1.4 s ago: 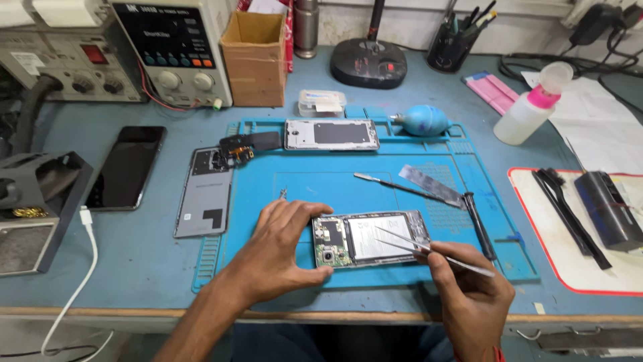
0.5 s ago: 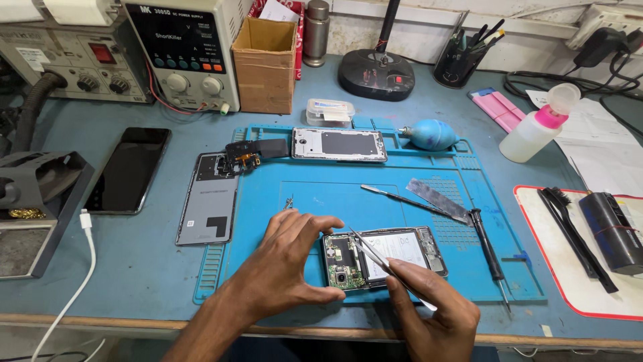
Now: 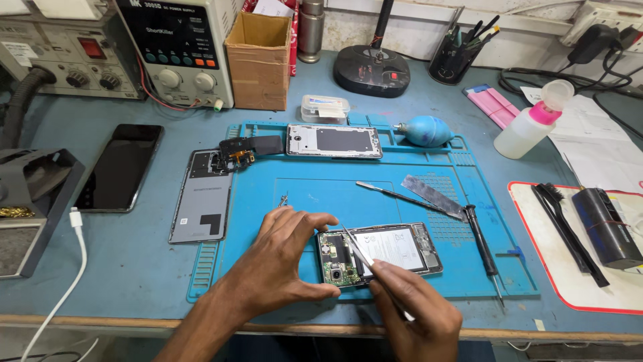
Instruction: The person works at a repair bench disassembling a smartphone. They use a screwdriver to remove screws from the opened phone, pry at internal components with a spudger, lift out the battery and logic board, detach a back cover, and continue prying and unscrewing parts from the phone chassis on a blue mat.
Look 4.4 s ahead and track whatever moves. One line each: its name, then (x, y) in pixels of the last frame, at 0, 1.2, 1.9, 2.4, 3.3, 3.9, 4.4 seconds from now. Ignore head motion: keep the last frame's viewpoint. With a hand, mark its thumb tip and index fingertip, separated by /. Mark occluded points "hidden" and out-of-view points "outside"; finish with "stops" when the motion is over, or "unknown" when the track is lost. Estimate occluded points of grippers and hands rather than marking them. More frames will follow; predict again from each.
metal tweezers: (375, 271) (365, 272) (376, 237) (372, 242) (361, 249) (371, 240) (375, 240)
right hand: (375, 285)/(377, 263) (368, 294)/(371, 265) (381, 243)/(379, 234) (376, 246)/(373, 232) (361, 261)/(355, 242) (368, 247)/(362, 232) (369, 241)/(362, 229)

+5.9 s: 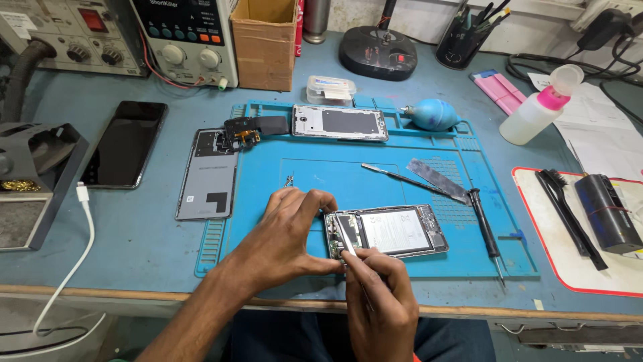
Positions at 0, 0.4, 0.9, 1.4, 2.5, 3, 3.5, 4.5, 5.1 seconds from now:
metal tweezers: (351, 251) (348, 254) (343, 253) (354, 251) (351, 247) (360, 244) (420, 200) (420, 218) (419, 218)
left hand: (338, 269)/(330, 208) (338, 269)/(329, 210) (337, 266)/(327, 208) (339, 271)/(329, 208) (340, 271)/(329, 202) (338, 258)/(335, 194) (328, 220)/(324, 210) (325, 220)/(318, 216) (331, 213)/(322, 207)
right hand: (350, 270)/(348, 250) (345, 280)/(344, 255) (340, 286)/(338, 252) (353, 281)/(344, 245) (356, 278)/(345, 244) (364, 277)/(356, 244) (427, 219)/(419, 195) (428, 225)/(424, 211) (437, 214)/(424, 209)

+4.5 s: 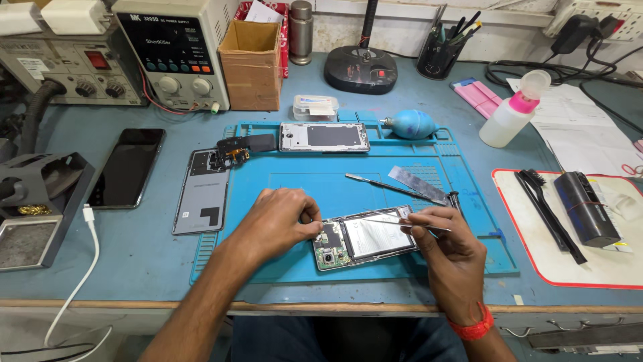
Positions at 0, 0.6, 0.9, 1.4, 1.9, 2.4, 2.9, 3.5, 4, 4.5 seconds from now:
metal tweezers: (407, 222) (406, 222) (406, 221) (408, 220) (426, 216) (424, 218) (388, 213) (357, 211) (351, 209) (362, 227)
left hand: (318, 229)/(312, 226) (323, 222)/(314, 217) (327, 218)/(316, 214) (326, 211)/(316, 211) (327, 220)/(320, 209) (323, 214)/(322, 214) (330, 210)/(329, 207) stops
right hand: (415, 229)/(411, 215) (422, 218)/(411, 214) (423, 216)/(413, 214) (424, 214)/(414, 213) (446, 212)/(436, 208) (444, 214)/(433, 212) (387, 210)/(380, 210) (347, 223)/(350, 214) (344, 224)/(343, 213) (370, 231)/(348, 230)

